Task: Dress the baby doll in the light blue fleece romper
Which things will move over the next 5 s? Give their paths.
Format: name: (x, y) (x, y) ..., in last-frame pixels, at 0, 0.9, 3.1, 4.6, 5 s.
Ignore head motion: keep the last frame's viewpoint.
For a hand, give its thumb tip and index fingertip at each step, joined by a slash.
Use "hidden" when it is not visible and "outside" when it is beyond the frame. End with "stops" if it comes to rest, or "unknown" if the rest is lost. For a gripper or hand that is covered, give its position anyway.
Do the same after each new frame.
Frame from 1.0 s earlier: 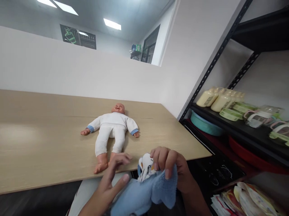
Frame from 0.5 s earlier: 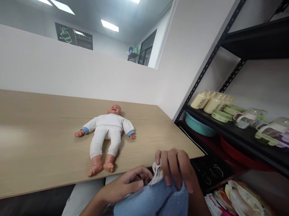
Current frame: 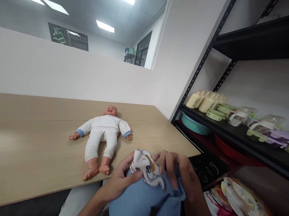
light blue fleece romper: (144, 192) (122, 188) hidden hidden hidden
left hand: (144, 172)/(148, 157) (120, 161)/(113, 144) (127, 107)/(131, 102) unknown

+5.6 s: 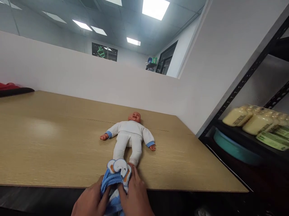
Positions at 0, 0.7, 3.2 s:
light blue fleece romper: (116, 183) (122, 180) (141, 159)
right hand: (123, 187)/(125, 168) (130, 175)/(125, 155) unknown

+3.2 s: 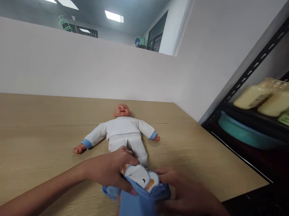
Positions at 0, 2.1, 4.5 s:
light blue fleece romper: (138, 195) (136, 184) (136, 170)
left hand: (136, 196)/(135, 181) (145, 184)/(149, 174) (143, 169)/(147, 151)

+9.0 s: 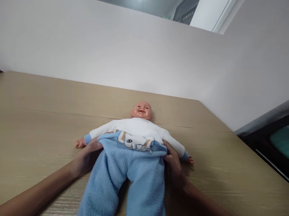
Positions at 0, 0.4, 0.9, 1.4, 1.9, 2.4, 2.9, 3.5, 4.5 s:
light blue fleece romper: (130, 165) (131, 169) (134, 168) (134, 173) (130, 171) (130, 165) (129, 169) (127, 172) (128, 167)
baby doll in white clothes: (135, 138) (138, 144) (138, 144) (138, 144) (138, 144) (140, 145) (138, 149) (134, 147) (135, 145)
left hand: (106, 140)/(113, 142) (117, 140)/(120, 134) (121, 138)/(124, 136) (117, 134)/(120, 138) (108, 139)/(110, 142) (107, 141)/(110, 139) (99, 150)/(98, 149) unknown

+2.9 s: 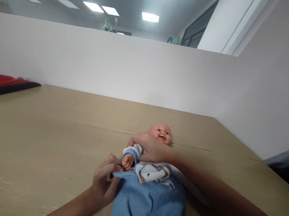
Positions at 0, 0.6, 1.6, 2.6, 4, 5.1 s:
light blue fleece romper: (149, 198) (145, 201) (143, 192) (145, 200) (157, 184) (160, 187)
baby doll in white clothes: (154, 172) (150, 170) (149, 166) (146, 165) (155, 156) (157, 161)
right hand: (139, 156)/(131, 150) (131, 158)/(126, 164) (135, 141)/(134, 138) (168, 182)/(170, 180) (206, 168)/(209, 158) (180, 179)/(179, 163)

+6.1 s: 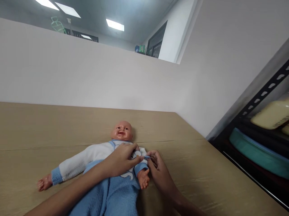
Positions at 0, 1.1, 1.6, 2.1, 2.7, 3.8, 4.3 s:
left hand: (144, 156)/(139, 157) (133, 144)/(135, 143) (132, 143)/(136, 142) (129, 139)/(132, 139) (126, 138)/(125, 138) (128, 140)/(128, 138) (129, 138)/(129, 135)

